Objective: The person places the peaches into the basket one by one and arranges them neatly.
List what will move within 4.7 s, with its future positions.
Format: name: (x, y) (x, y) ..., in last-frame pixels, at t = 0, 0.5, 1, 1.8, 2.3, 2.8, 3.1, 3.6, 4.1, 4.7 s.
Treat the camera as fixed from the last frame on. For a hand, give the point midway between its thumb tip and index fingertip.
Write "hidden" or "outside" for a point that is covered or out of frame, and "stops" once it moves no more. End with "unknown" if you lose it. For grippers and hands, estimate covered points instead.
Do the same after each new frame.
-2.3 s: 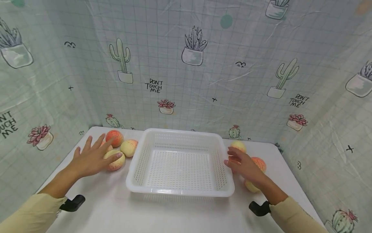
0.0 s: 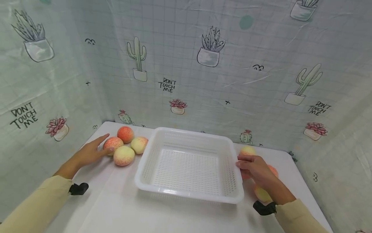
orange-pink speckled peach: (113, 146) (113, 146) (113, 145) (109, 146) (105, 145) (102, 144) (101, 141) (108, 138) (120, 138) (130, 138)
left hand: (109, 141) (110, 141) (111, 144) (107, 145) (103, 144) (100, 142) (100, 139) (106, 137) (118, 137) (128, 136)

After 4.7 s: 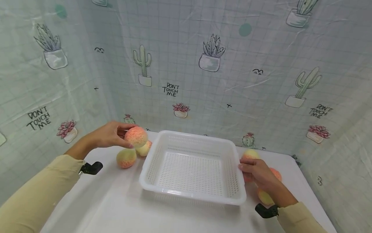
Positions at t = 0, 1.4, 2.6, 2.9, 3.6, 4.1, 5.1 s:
orange-pink speckled peach: (136, 137) (159, 131) (178, 129) (182, 131) (192, 134) (199, 138) (206, 143)
left hand: (134, 137) (157, 131) (177, 130) (182, 131) (190, 135) (198, 138) (205, 144)

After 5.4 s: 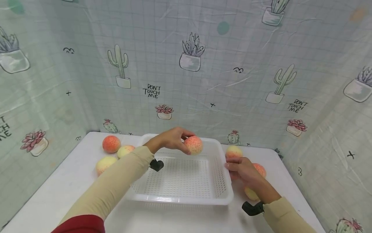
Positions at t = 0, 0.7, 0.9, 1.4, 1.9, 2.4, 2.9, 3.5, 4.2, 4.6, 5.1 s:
orange-pink speckled peach: (193, 146) (197, 150) (199, 152) (201, 155) (202, 156) (203, 159) (203, 160) stops
left hand: (193, 146) (198, 152) (199, 154) (201, 156) (202, 158) (203, 160) (203, 162) (203, 163) (203, 162) (202, 161) (196, 151)

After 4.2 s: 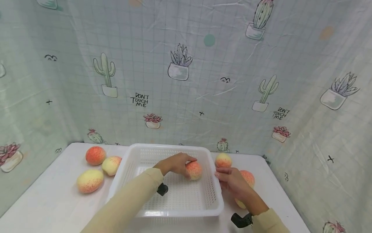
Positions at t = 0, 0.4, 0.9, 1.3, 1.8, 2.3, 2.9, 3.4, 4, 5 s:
pale yellow peach with pink blush: (90, 181) (90, 181) (90, 181) (90, 181) (90, 181) (90, 181) (91, 177) (91, 177) (86, 175) (85, 169)
left hand: (193, 171) (192, 170) (185, 159) (163, 147) (124, 143) (89, 155) (88, 174) (90, 176) (85, 174) (85, 168)

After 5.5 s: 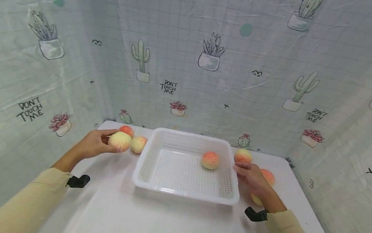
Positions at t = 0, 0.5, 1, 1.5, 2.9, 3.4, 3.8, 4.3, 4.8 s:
pale yellow peach with pink blush: (120, 142) (126, 138) (132, 136) (141, 135) (164, 137) (171, 138) (177, 140) (182, 145) (186, 148)
left hand: (119, 141) (127, 138) (131, 136) (140, 134) (164, 136) (171, 138) (177, 140) (183, 145) (186, 148)

